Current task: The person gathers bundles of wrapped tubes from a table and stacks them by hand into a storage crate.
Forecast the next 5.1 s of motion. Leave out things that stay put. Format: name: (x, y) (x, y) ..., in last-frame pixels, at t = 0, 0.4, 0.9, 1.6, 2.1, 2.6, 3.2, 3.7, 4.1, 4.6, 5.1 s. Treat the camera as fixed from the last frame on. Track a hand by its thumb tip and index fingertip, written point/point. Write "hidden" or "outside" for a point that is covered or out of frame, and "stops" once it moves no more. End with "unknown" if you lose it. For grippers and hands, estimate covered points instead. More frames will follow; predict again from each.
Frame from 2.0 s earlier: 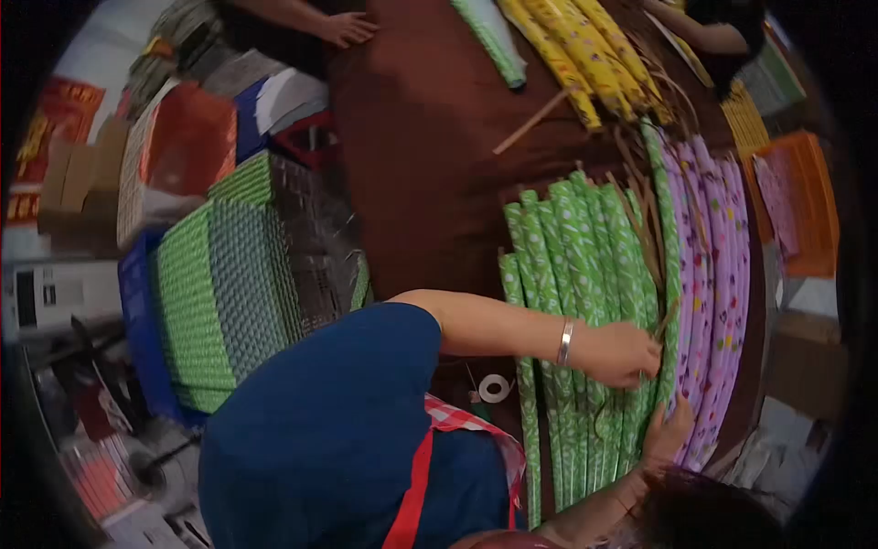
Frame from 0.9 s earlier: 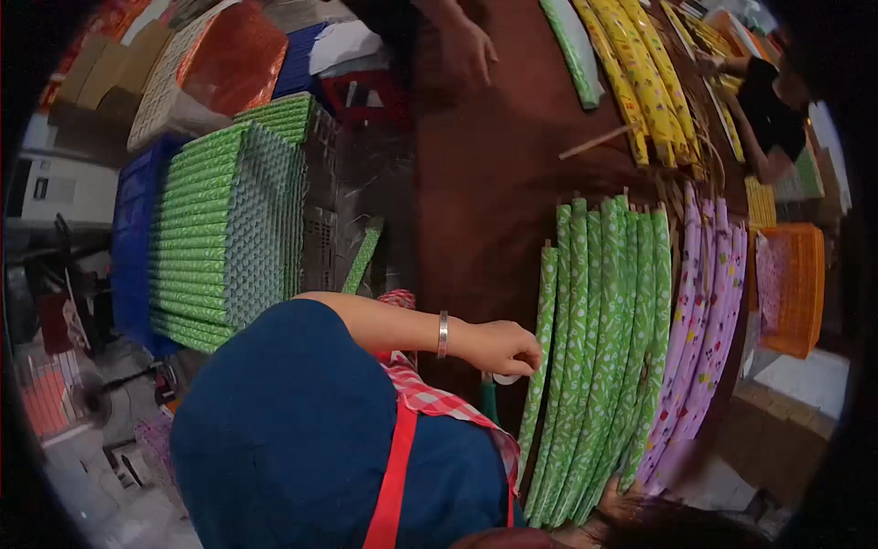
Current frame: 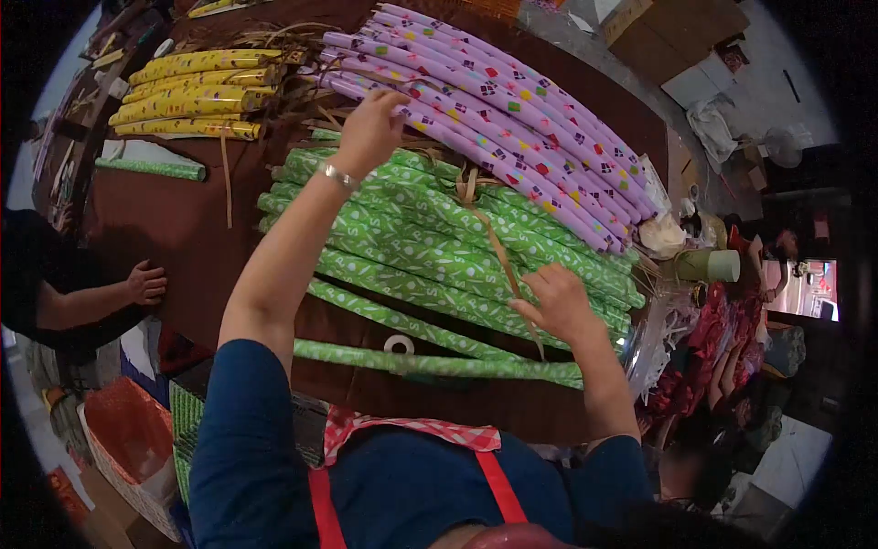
bundle of purple gift-print tubes: (501, 121) (501, 121) (501, 121) (501, 121) (474, 105) (483, 98) (473, 104) (470, 115) (466, 203) (297, 174) (86, 300)
green patterned tube: (439, 365) (427, 392) stops
bunch of brown paper strips: (313, 69) (314, 54) (270, 66) (227, 93) (245, 81) (245, 81) (245, 81) (245, 81) (245, 81) (245, 81) hidden
left hand: (400, 120)/(405, 104) (349, 72)/(344, 73) (268, 73)/(258, 67) (187, 117)/(181, 112) (430, 123)/(443, 130) (454, 100)/(458, 109) (474, 100)/(490, 106) (485, 117)/(499, 118) (510, 241)/(523, 239) (489, 402)/(478, 263) unknown
right hand: (515, 306)/(530, 286) (524, 266)/(532, 264) (527, 156)/(536, 156) (551, 85)/(557, 87) (521, 67)/(537, 80) (515, 57)/(524, 80) (488, 100)/(506, 101) (491, 97)/(502, 121) (518, 218)/(520, 185) (432, 390)/(456, 212) (157, 345)/(172, 255)

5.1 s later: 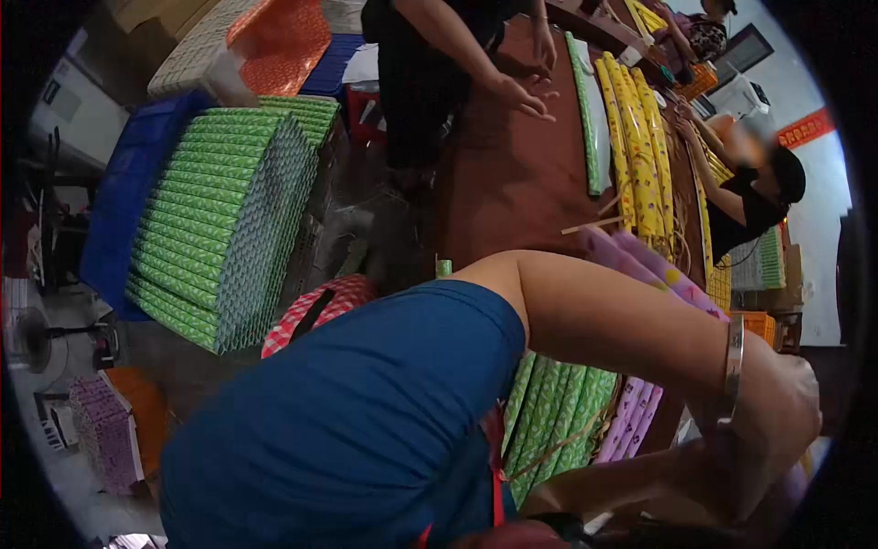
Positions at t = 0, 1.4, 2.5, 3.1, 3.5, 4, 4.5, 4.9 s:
bundle of purple gift-print tubes: (707, 305) (333, 35) (324, 66) (315, 64) stops
blue plastic crate lid: (333, 66) (333, 66) (333, 66) (333, 66) (324, 83) (332, 72) (328, 72) (324, 68)
left hand: (726, 489)/(760, 442) (292, 16)/(303, 0) (285, 56)/(291, 49) (314, 101)/(314, 101) (325, 116)/(326, 120) (345, 180)/(337, 181) (293, 136)/(309, 146) (295, 143)/(309, 150)
right hand: (627, 302)/(640, 283) (298, 30)/(312, 23) (291, 68)/(297, 71) (316, 66)/(317, 63) (334, 92)/(346, 97) (331, 88)/(346, 88) (328, 93)/(345, 91) (322, 92)/(337, 95)

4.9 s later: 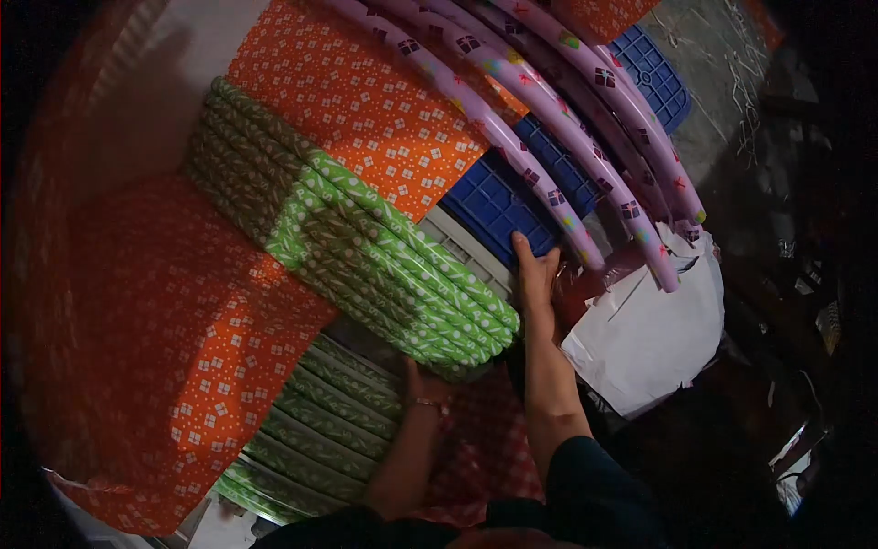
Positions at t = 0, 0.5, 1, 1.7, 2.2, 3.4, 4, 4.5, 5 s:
bundle of purple gift-print tubes: (542, 96) (542, 96) (542, 96) (542, 96) (542, 96) (570, 151) (506, 76) (499, 82) (504, 78)
left hand: (405, 351)/(428, 343) (404, 346)/(430, 336) (394, 353)/(424, 352) (397, 361)/(422, 361) (392, 304)/(361, 313) (510, 248)/(510, 221) (519, 253)/(509, 225) (508, 138)/(471, 118) (535, 89)/(520, 47)
right hand: (515, 235)/(544, 229) (515, 231)/(533, 226) (501, 248)/(514, 242) (502, 290)/(509, 285) (509, 297)/(521, 292) (621, 266)/(644, 244) (643, 170)/(665, 155) (675, 170)/(679, 170) (603, 169)/(618, 146)

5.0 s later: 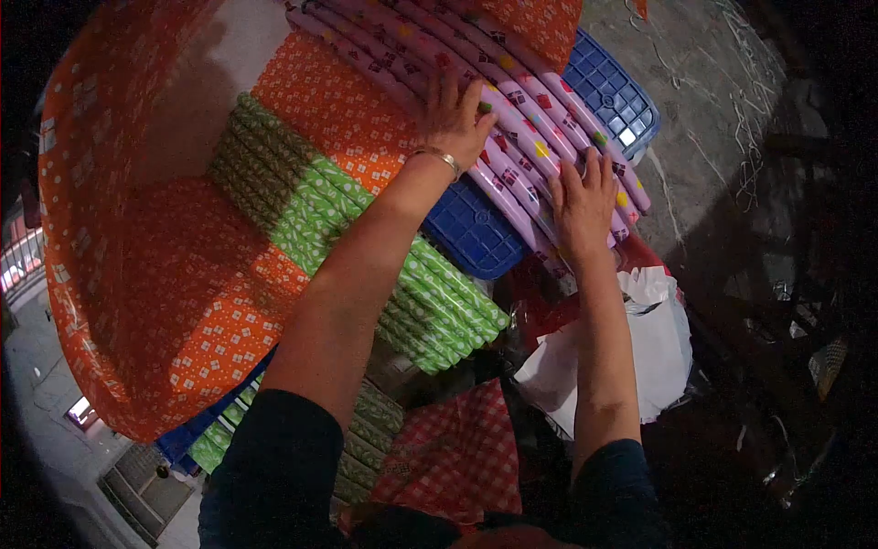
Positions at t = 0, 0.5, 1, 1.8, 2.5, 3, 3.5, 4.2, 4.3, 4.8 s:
bundle of purple gift-print tubes: (480, 110) (468, 129) (467, 134) (472, 112) (474, 116) (489, 108) (505, 117) (492, 115) (502, 123) (556, 156)
left hand: (490, 117)/(476, 82) (480, 107)/(456, 78) (402, 153)/(362, 134) (458, 110)/(419, 79) (406, 94)/(381, 82) (475, 110)/(442, 69) (473, 106)/(440, 61) (461, 97)/(437, 59) (459, 96)/(435, 58) (449, 137)/(424, 101)
right hand: (554, 184)/(568, 162) (561, 197)/(571, 165) (579, 133)/(592, 110) (537, 128)/(561, 94) (515, 225)/(511, 188) (575, 134)/(584, 115) (605, 133)/(625, 118) (669, 219)/(662, 208) (659, 206)/(657, 200) (563, 263)/(584, 243)

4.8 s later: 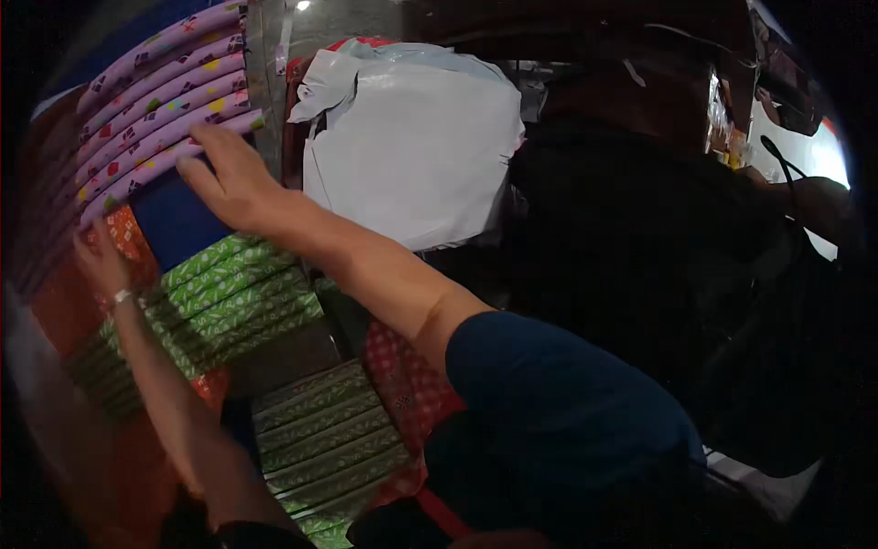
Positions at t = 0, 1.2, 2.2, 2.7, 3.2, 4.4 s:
bundle of purple gift-print tubes: (158, 110) (122, 409) stops
left hand: (102, 218)/(79, 224) (465, 497)/(453, 482) (421, 494)/(417, 471) (415, 510)/(408, 494) (415, 512)/(413, 492) (409, 501)/(398, 488)
right hand: (186, 172)/(200, 129) (337, 423)/(317, 403) (301, 384)/(292, 364) (268, 475)/(258, 465) (276, 454)/(264, 443) unknown

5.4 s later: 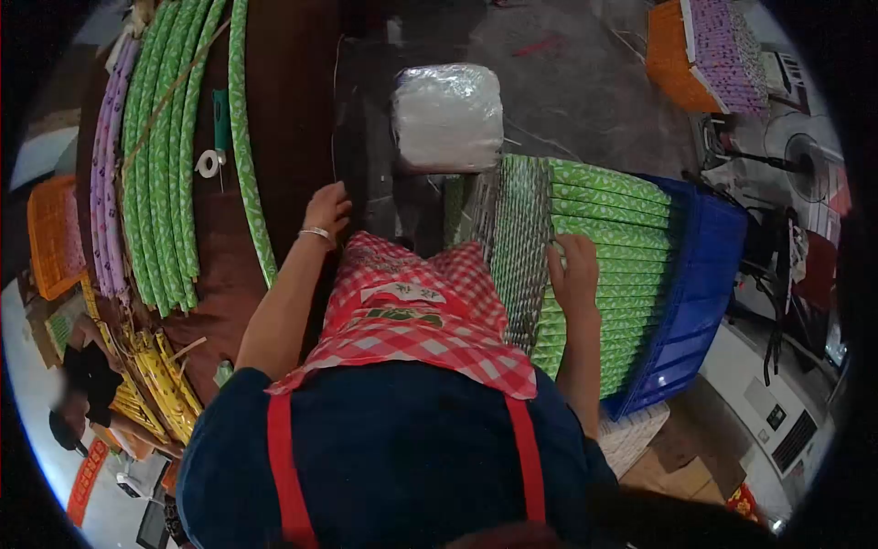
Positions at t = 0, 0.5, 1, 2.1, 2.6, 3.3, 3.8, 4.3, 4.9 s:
second bundle of purple gift-print tubes: (108, 172) (108, 172) (108, 172) (108, 172) (108, 172) (108, 172) (88, 183) (104, 186) (102, 189)
green patterned tube: (241, 137) (241, 137) (241, 137) (241, 137) (241, 137) (208, 142) (179, 105) stops
left hand: (348, 186)/(348, 185) (298, 169)/(307, 182) (300, 177)/(309, 183) (292, 189)/(306, 187) (306, 190)/(315, 189) (197, 226)/(209, 201) (104, 225)/(122, 221) (97, 213)/(109, 207) (95, 208)/(101, 203)
right hand: (552, 249)/(558, 240) (520, 148)/(524, 137) (528, 160)/(547, 160) (559, 183)/(553, 170) (567, 178)/(565, 171) (296, 43)/(283, 30) (86, 137)/(83, 138) (90, 179)/(97, 161) (91, 186)/(102, 168)

